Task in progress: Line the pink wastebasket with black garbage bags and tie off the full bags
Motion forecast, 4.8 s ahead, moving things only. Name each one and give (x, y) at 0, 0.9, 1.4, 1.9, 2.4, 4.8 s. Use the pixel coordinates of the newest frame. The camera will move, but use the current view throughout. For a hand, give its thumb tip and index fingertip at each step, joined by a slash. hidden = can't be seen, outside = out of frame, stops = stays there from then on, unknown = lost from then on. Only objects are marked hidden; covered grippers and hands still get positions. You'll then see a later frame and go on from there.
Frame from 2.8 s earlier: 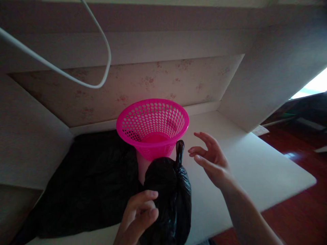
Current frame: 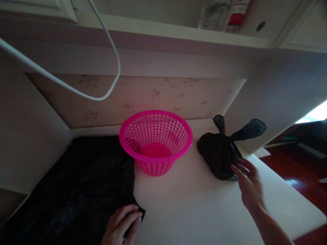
empty black garbage bag: (82, 191) (79, 199) (83, 211) (91, 190) (94, 189) (138, 112)
right hand: (231, 163)/(242, 159) (136, 228)/(128, 217) (134, 244)/(129, 218) (130, 243)/(127, 228) (140, 235)/(135, 224) (157, 135)/(154, 122)

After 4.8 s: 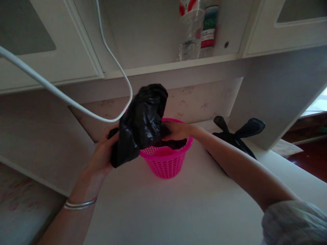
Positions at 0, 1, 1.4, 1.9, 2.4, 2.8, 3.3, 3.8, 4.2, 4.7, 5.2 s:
empty black garbage bag: (144, 122) (159, 140) (165, 145) (173, 153) (172, 159) (164, 163) (158, 157) (158, 149) (161, 180) (151, 183) (151, 184)
pink plastic wastebasket: (166, 153) (166, 153) (166, 153) (144, 140) (147, 140) (182, 144) (164, 164) (170, 166) (170, 183) (161, 187) (160, 187)
left hand: (122, 128)/(124, 127) (136, 138)/(135, 142) (144, 142)/(143, 147) unknown
right hand: (162, 139)/(158, 129) (182, 128)/(182, 127) (193, 123)/(195, 124) (191, 116)/(196, 115) (181, 115)/(178, 118) (173, 128)/(161, 111) (179, 139)/(170, 127) (188, 136)/(185, 126) (191, 143)/(187, 142) (192, 164)/(189, 148) (202, 151)/(203, 157)

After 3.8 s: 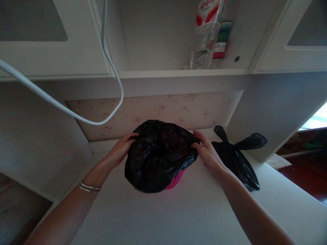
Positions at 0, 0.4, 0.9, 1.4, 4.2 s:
empty black garbage bag: (159, 154) (163, 189) (153, 192) (154, 195) (167, 191)
pink plastic wastebasket: (171, 174) (170, 191) (160, 193) (160, 194) (167, 190)
left hand: (138, 139)/(141, 136) (121, 171)/(124, 165) (105, 201)/(103, 169) (104, 214)/(98, 172) (135, 224)/(134, 191)
right hand: (191, 144)/(189, 133) (196, 152)/(190, 149) (197, 175)/(193, 156) (209, 162)/(207, 168) (205, 204)/(199, 168)

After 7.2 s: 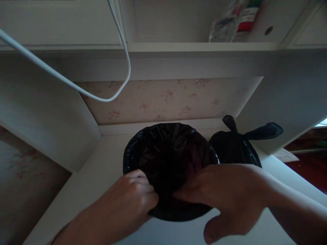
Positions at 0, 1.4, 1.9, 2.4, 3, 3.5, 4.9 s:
empty black garbage bag: (170, 170) (162, 175) (165, 177) (166, 177) (156, 164) (157, 164) (147, 165)
pink plastic wastebasket: (171, 171) (162, 176) (165, 177) (166, 177) (156, 166) (157, 165) (147, 166)
left hand: (146, 199)/(150, 210) (163, 232)/(175, 210) (135, 212)/(147, 206) (169, 215)/(168, 222) (155, 232)/(169, 188) unknown

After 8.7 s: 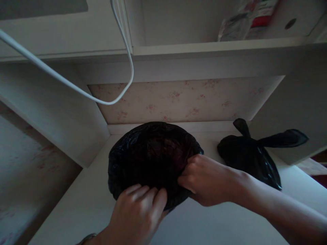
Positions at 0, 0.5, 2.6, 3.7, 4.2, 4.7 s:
empty black garbage bag: (155, 165) (156, 169) (162, 172) hidden hidden (176, 174)
pink plastic wastebasket: (155, 166) (156, 171) (163, 175) hidden hidden (176, 176)
left hand: (165, 199)/(164, 196) (108, 174)/(125, 173) (120, 194)/(123, 181) unknown
right hand: (187, 191)/(189, 190) (198, 207)/(172, 179) (209, 175)/(204, 178) unknown

